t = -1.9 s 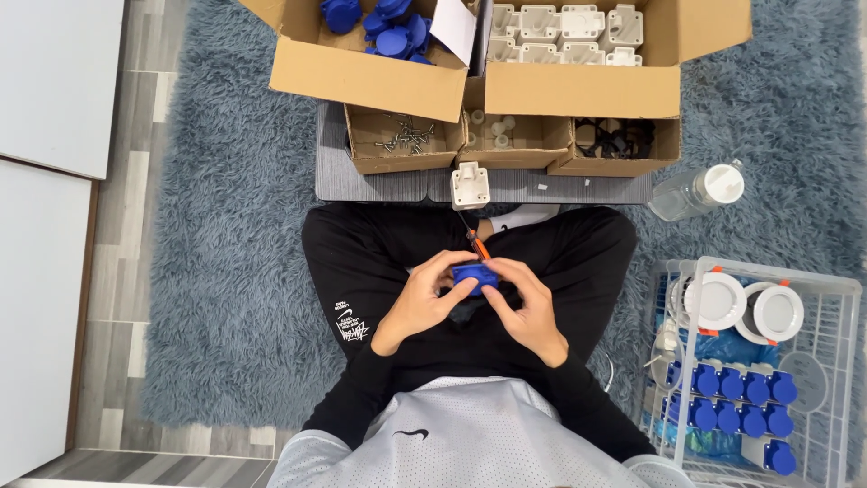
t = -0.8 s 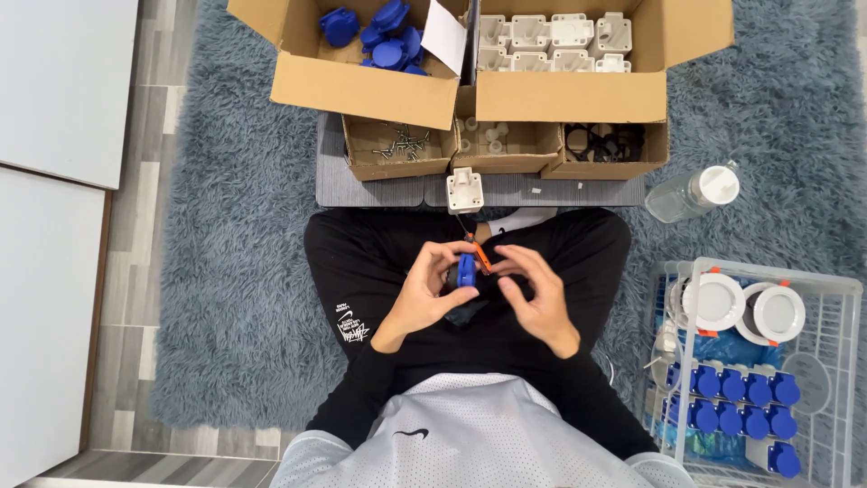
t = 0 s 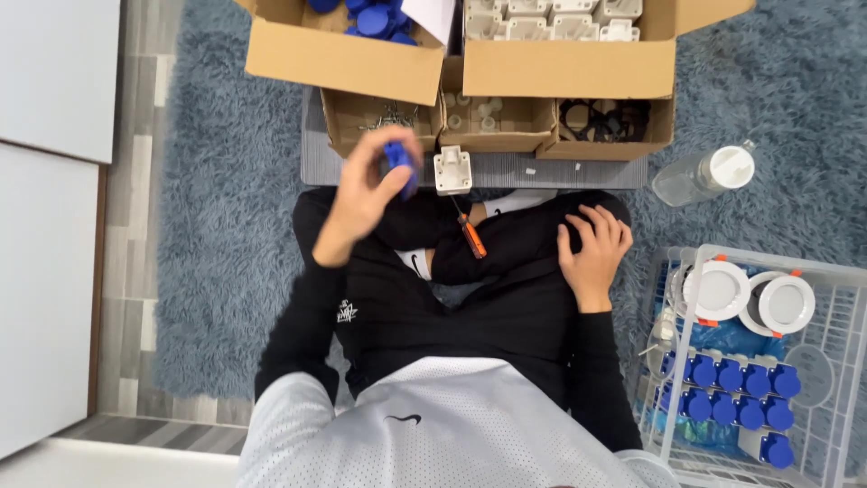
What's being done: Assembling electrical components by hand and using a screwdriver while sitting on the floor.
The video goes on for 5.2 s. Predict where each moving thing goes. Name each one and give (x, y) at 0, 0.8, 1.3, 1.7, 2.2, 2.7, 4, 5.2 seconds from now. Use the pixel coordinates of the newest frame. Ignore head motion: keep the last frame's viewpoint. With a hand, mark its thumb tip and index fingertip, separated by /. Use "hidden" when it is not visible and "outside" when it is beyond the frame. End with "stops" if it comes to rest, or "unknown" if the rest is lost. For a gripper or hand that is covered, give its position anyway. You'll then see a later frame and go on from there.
blue plastic socket cover: (400, 165) (415, 27) stops
left hand: (409, 165)/(414, 139) (385, 14)/outside (427, 165)/(425, 148) (470, 199)/(434, 151) (471, 188)/(440, 149) (471, 190)/(442, 152) (476, 195)/(440, 148) (465, 201)/(433, 158)
right hand: (561, 222)/(567, 218) (567, 223)/(570, 217) (562, 220)/(566, 217) (561, 222)/(563, 220) (544, 210)/(546, 199) (481, 194)/(486, 167) (507, 183)/(499, 181) (490, 180)/(484, 175)

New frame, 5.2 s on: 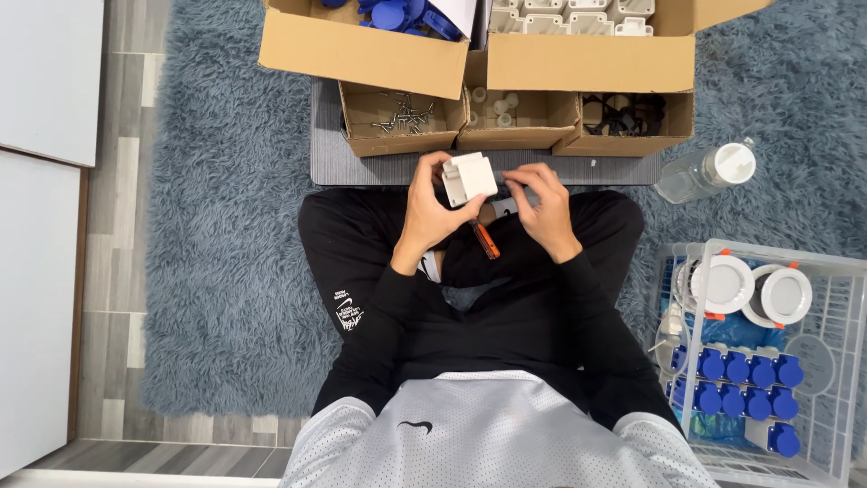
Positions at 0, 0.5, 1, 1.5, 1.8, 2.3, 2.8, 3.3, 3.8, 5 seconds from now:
left hand: (486, 201)/(452, 159) (487, 210)/(472, 158) (489, 198)/(467, 168) (490, 199)/(475, 160) (491, 196)/(475, 157) stops
right hand: (509, 180)/(504, 175) (509, 182)/(504, 176) (518, 175)/(514, 168) (521, 171)/(517, 163) (520, 168)/(514, 157) (496, 164)/(492, 157) (478, 156)/(474, 154) stops

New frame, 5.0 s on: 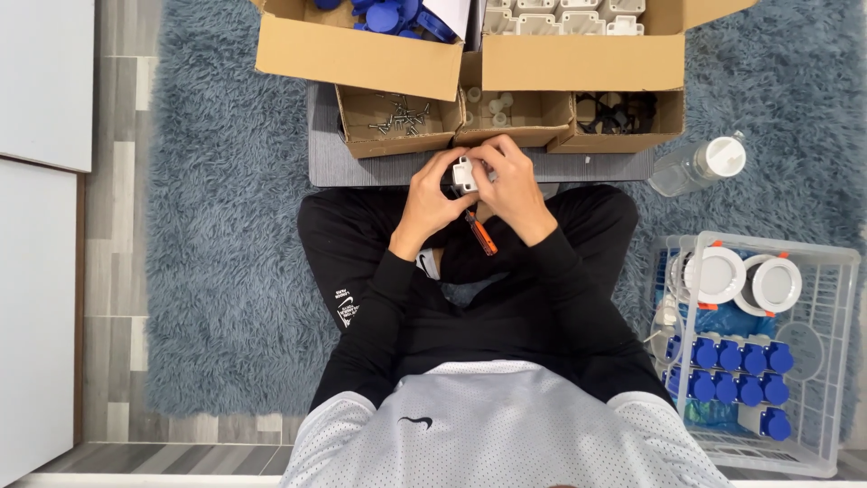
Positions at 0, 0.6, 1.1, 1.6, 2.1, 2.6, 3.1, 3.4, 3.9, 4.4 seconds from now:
white plastic socket housing: (465, 176) (467, 175) (474, 172) (473, 172) (471, 171) (475, 171) (475, 164) (473, 172) (473, 177) (457, 204)
left hand: (479, 197)/(465, 152) (481, 198)/(466, 153) (482, 196)/(466, 151) (480, 196)/(467, 150) (480, 195)/(465, 148) (482, 195)/(467, 150) (479, 190)/(469, 145) (481, 197)/(469, 152) (481, 202)/(470, 157) (455, 203)/(459, 178)
right hand: (477, 161)/(470, 159) (477, 161)/(469, 157) (496, 179)/(491, 173) (494, 180)/(487, 179) (492, 177)/(484, 177) (492, 181)/(486, 174) (483, 180)/(477, 175) (481, 185)/(475, 183) (482, 190)/(475, 189) (518, 180)/(510, 177)

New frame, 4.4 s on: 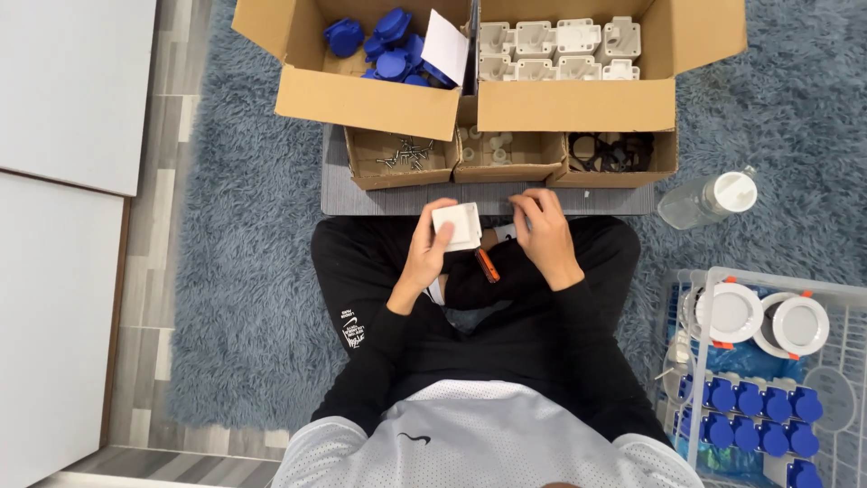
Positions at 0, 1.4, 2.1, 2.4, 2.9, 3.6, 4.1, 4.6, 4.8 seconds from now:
white plastic socket housing: (458, 226) (478, 256) (474, 269) (478, 266) (481, 265) (478, 266) stops
left hand: (456, 226)/(461, 201) (470, 279)/(462, 231) (467, 282)/(469, 240) (477, 290)/(472, 242) (477, 291)/(471, 243) (474, 287)/(468, 243) (472, 290)/(466, 242) (475, 292)/(468, 247) (469, 287)/(466, 244)
right hand: (519, 205)/(510, 202) (484, 274)/(491, 229) (478, 285)/(482, 240) (490, 274)/(486, 242) (485, 282)/(489, 235) (491, 270)/(488, 241) (487, 275)/(488, 242) (484, 280)/(485, 241) (480, 284)/(481, 249)

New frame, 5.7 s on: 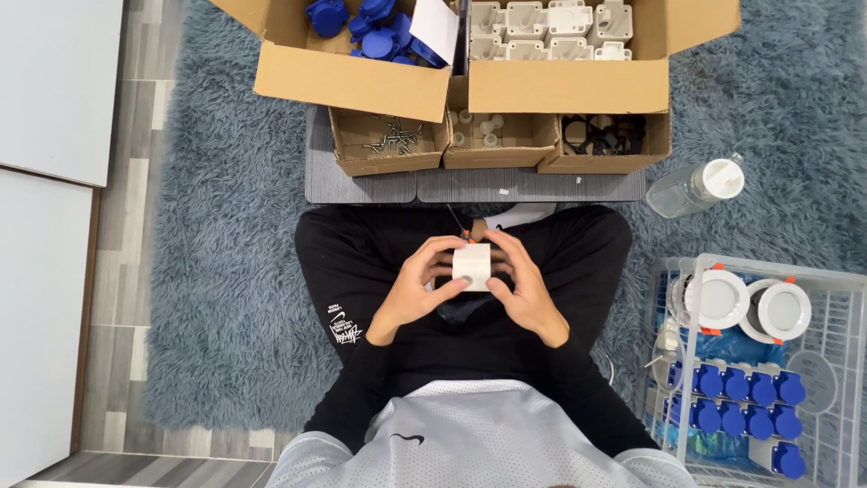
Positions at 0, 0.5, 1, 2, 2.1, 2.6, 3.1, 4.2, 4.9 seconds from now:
right hand: (483, 280)/(486, 235) (476, 282)/(486, 232) (471, 292)/(479, 237) (474, 287)/(478, 237) (478, 279)/(483, 233) (476, 282)/(486, 232) (476, 286)/(483, 236) (474, 296)/(475, 244) (476, 289)/(477, 243)

